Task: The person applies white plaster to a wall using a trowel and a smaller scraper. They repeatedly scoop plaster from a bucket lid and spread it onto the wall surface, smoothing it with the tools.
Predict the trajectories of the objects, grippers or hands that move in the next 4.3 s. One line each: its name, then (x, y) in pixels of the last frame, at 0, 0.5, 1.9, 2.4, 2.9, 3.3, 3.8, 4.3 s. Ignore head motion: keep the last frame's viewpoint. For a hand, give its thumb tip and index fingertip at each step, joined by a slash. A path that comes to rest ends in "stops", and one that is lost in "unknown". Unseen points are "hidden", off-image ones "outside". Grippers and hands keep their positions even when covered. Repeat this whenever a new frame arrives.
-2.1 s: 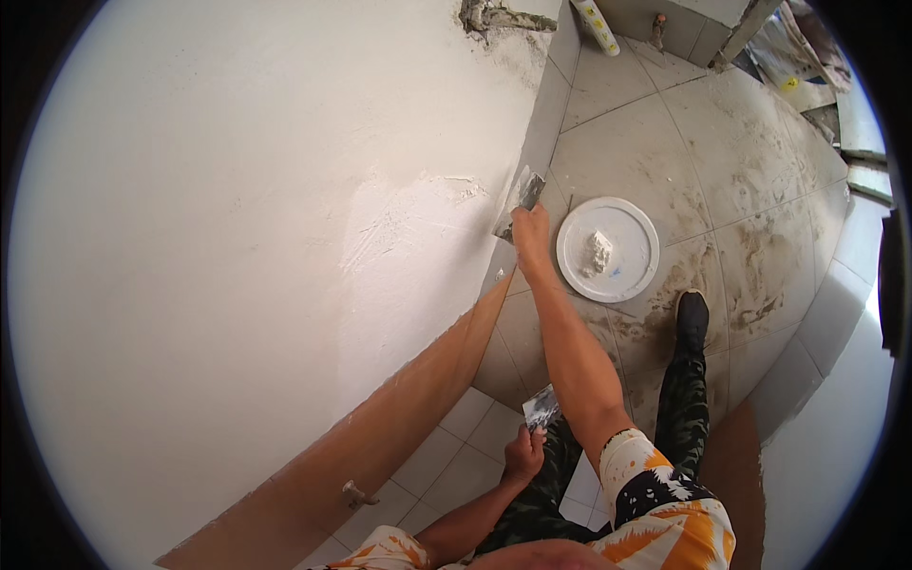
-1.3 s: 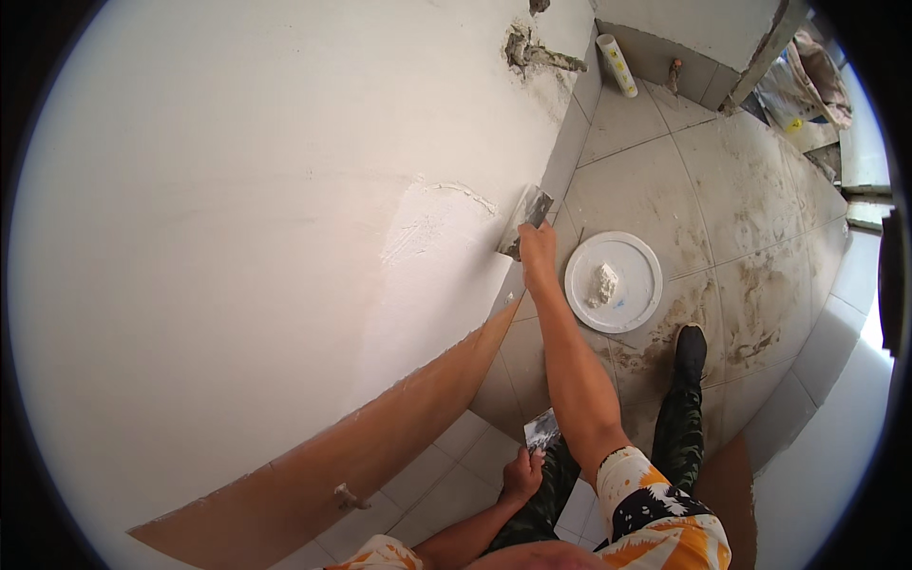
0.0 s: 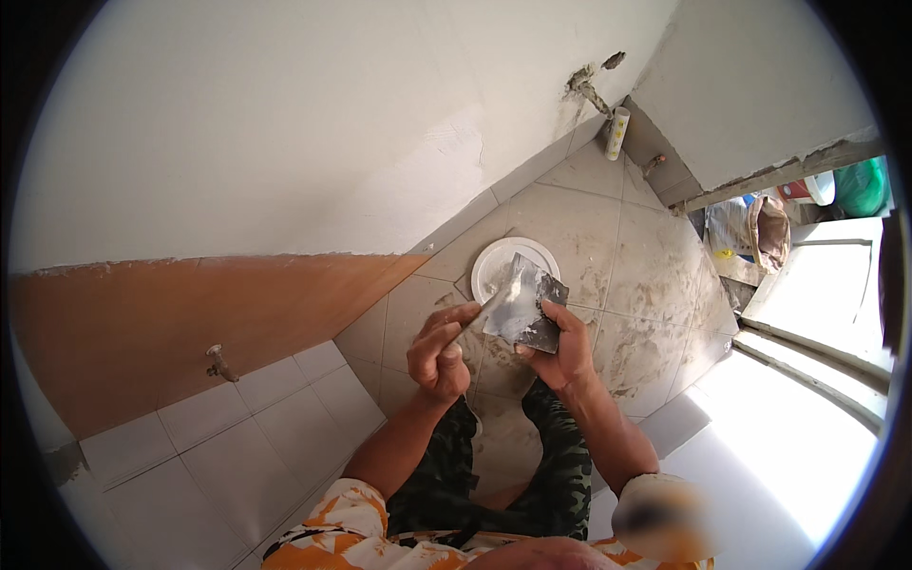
rectangular steel plaster scraper: (526, 304) (553, 195) (531, 145) (536, 164) (540, 173) (524, 111) (522, 167) (436, 211)
steel plaster scraper with dark grip: (480, 313) (475, 339) (474, 319) (470, 317) (474, 313) (472, 310) (466, 318) (431, 292)
left hand: (456, 342)/(458, 326) (464, 334)/(464, 328) (466, 312)/(468, 307) (461, 308)/(462, 305) (466, 303)/(467, 300) (463, 298)/(464, 296) (462, 302)/(462, 299) (414, 282)/(422, 272)
right hand: (549, 304)/(528, 297) (562, 197)/(559, 194) (532, 148)/(529, 147) (538, 158)/(537, 156) (544, 170)/(542, 167) (516, 95)/(520, 97) (523, 164)/(525, 159) (441, 227)/(437, 192)

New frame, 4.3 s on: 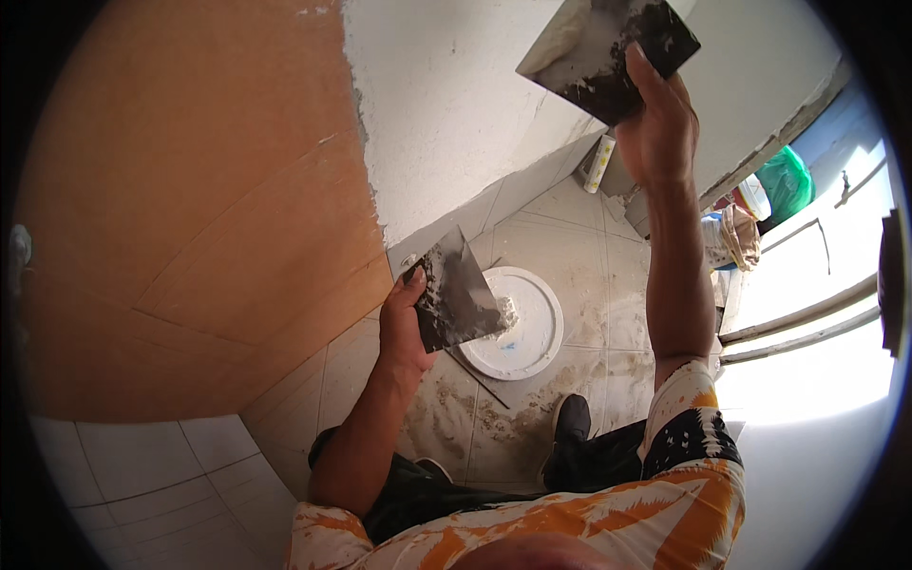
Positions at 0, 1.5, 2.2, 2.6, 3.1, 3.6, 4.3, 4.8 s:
rectangular steel plaster scraper: (608, 50) (551, 295) (565, 270) (531, 287) (517, 302) (522, 202) (516, 181) (527, 179)
steel plaster scraper with dark grip: (453, 292) (448, 300) (451, 263) (437, 267) (440, 255) (428, 274) stops
left hand: (426, 272)/(439, 259) (419, 285)/(433, 272) (418, 248)/(426, 235) (409, 253)/(414, 243) (407, 251)/(411, 245) (391, 264)/(391, 236) stops
right hand: (638, 52)/(611, 32) (563, 302)/(554, 293) (572, 289)/(567, 268) (544, 301)/(524, 288) (533, 304)/(512, 294) (533, 202)/(525, 200) (522, 173)/(518, 173) (532, 173)/(529, 171)

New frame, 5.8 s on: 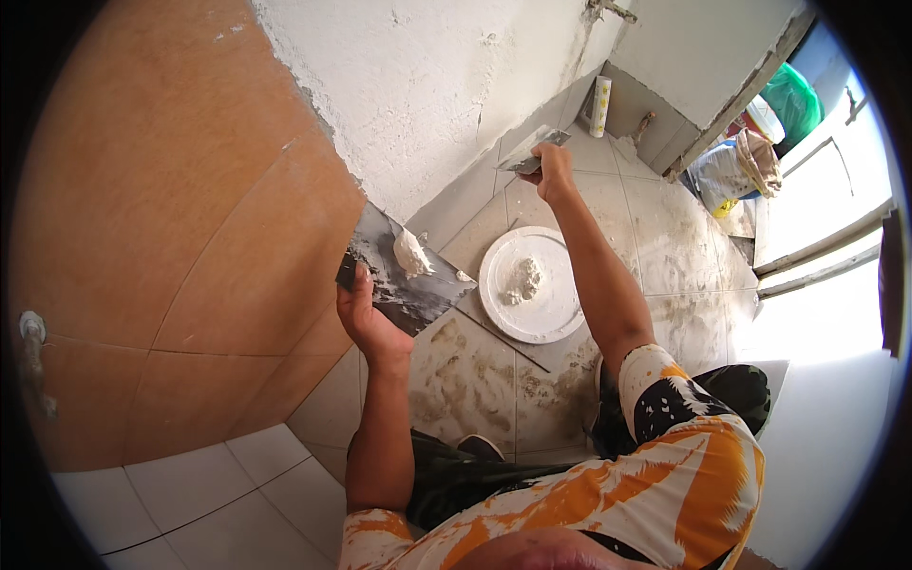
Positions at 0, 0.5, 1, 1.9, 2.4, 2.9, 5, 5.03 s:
rectangular steel plaster scraper: (533, 152) (517, 144) (517, 150) (542, 100) (520, 153) (516, 141) (513, 166) (515, 165)
steel plaster scraper with dark grip: (403, 272) (397, 274) (401, 274) (405, 275) (402, 279) (404, 280) (419, 293) (420, 290)
left hand: (358, 266)/(360, 247) (354, 270)/(353, 247) (360, 268)/(358, 246) (362, 267)/(364, 248) (362, 271)/(364, 250) (365, 269)/(370, 249) (385, 269)/(394, 257) (385, 268)/(394, 256)
right hand: (533, 146)/(531, 145) (522, 139)/(517, 139) (521, 141)/(516, 143) (536, 121)/(540, 111) (524, 145)/(518, 145) (520, 164)/(514, 152) (516, 157)/(510, 156) (518, 155)/(511, 154)

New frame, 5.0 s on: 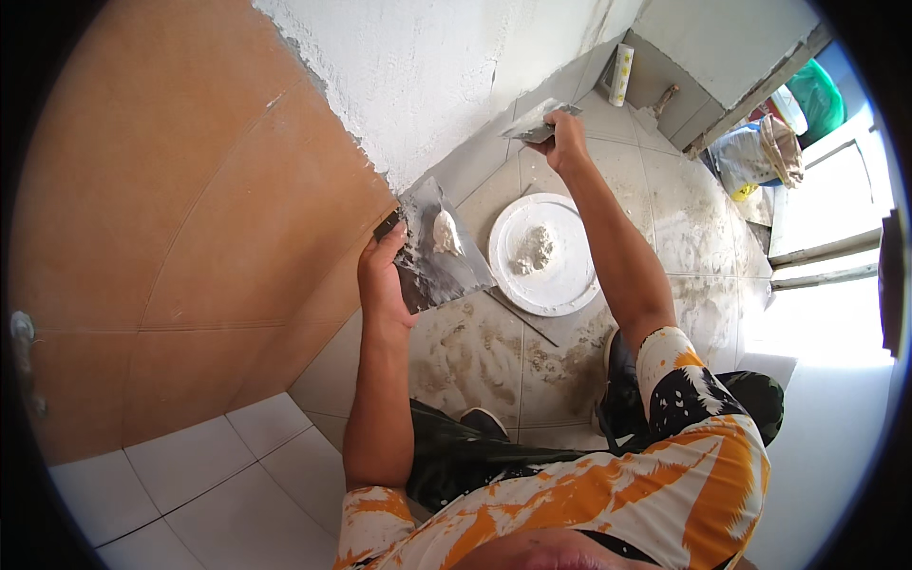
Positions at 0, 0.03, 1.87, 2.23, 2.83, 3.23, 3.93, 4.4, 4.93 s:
rectangular steel plaster scraper: (540, 121) (542, 120) (531, 107) outside (433, 242) (497, 225) (528, 58) (523, 112) (546, 8)
steel plaster scraper with dark grip: (435, 249) (437, 246) (438, 243) (439, 240) (405, 218) (418, 228) (413, 214) (404, 214) (415, 213)
left hand: (398, 222)/(409, 210) (399, 221)/(409, 208) (407, 223)/(418, 207) (408, 222)/(420, 206) (386, 221)/(404, 195) (408, 260)/(402, 224) (409, 235)/(409, 213) (392, 234)/(392, 212) (402, 233)/(403, 211)
right hand: (544, 112)/(536, 111) (545, 110)/(538, 109) (558, 88)/(553, 89) outside (481, 247)/(419, 242) (528, 203)/(503, 201) (530, 60)/(523, 63) (527, 110)/(522, 106) outside

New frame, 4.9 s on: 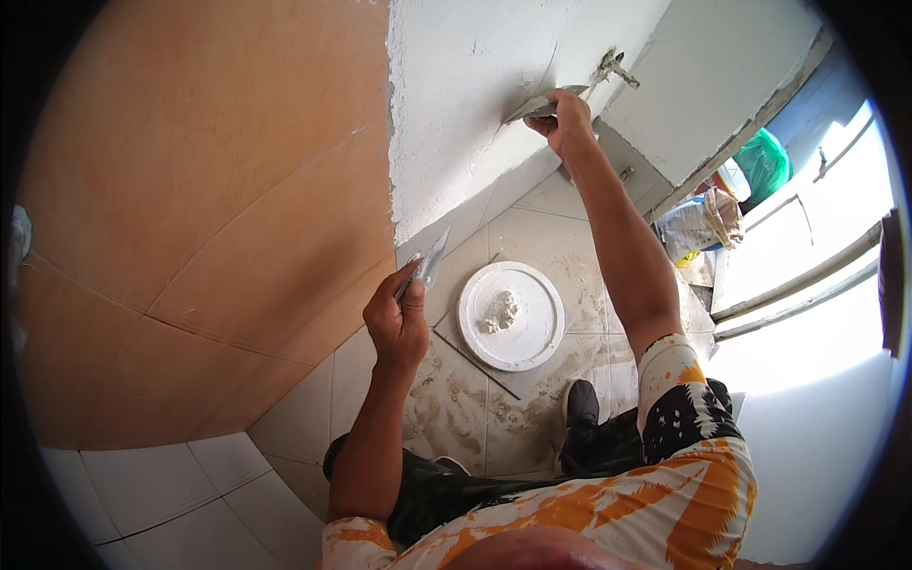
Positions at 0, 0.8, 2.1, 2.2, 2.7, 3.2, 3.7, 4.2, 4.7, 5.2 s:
rectangular steel plaster scraper: (542, 104) (510, 159) outside (605, 4) (517, 227) (504, 215) (489, 210) (543, 7) (495, 205) (530, 146)
steel plaster scraper with dark grip: (429, 264) (421, 275) (427, 285) (415, 271) (396, 239) (407, 256) (383, 263) (412, 267) (387, 273) (388, 273)
left hand: (418, 278)/(416, 261) (406, 280)/(407, 271) (383, 266)/(388, 249) (380, 253)/(388, 233) (348, 254)/(353, 219) (397, 280)/(396, 254) (375, 285)/(370, 257) (400, 286)/(398, 258) (371, 290)/(368, 268) (370, 289)/(369, 269)
right hand: (549, 91)/(542, 94) (522, 150)/(516, 148) outside (619, 7)/outside (516, 248)/(499, 230) (514, 210)/(505, 207) (497, 201)/(491, 200) outside (501, 192)/(495, 191) (538, 139)/(530, 141)

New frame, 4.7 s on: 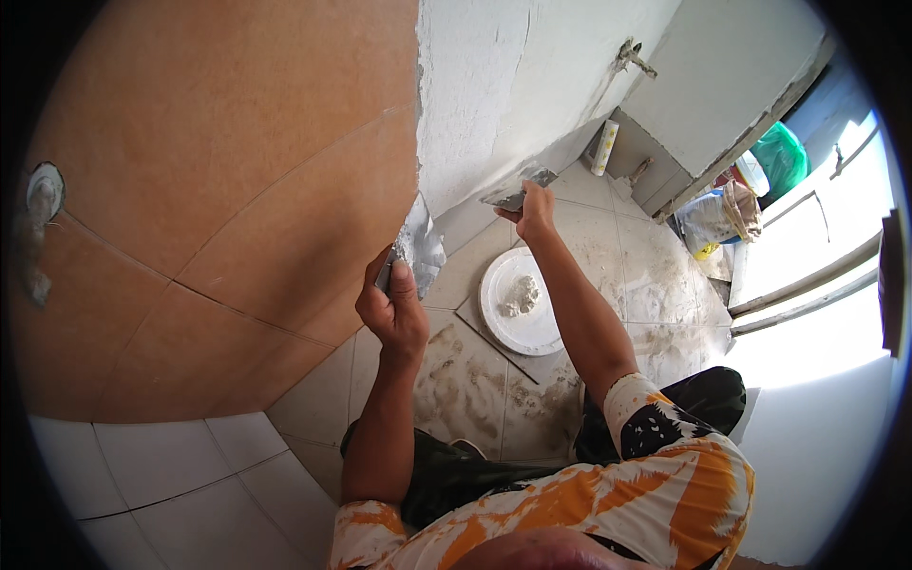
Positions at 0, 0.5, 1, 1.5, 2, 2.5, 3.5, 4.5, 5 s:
rectangular steel plaster scraper: (517, 190) (551, 132) (524, 177) (541, 102) (571, 4) (510, 234) (545, 143) (517, 192) (548, 99)
steel plaster scraper with dark grip: (415, 248) (415, 248) (409, 249) (415, 250) (438, 262) (397, 263) (456, 254) (420, 257) (426, 254)
left hand: (399, 264)/(396, 243) (397, 263)/(396, 245) (390, 264)/(389, 245) (393, 259)/(395, 243) (391, 247)/(399, 229) (358, 263)/(369, 232) (448, 269)/(445, 255) (409, 271)/(402, 252) (412, 267)/(406, 245)
right hand: (523, 177)/(517, 176) (559, 125)/(551, 127) (528, 168)/(523, 169) (553, 85)/(542, 89) (599, 3)/outside (513, 260)/(493, 241) (552, 134)/(543, 137) (513, 193)/(510, 185) (550, 104)/(549, 104)

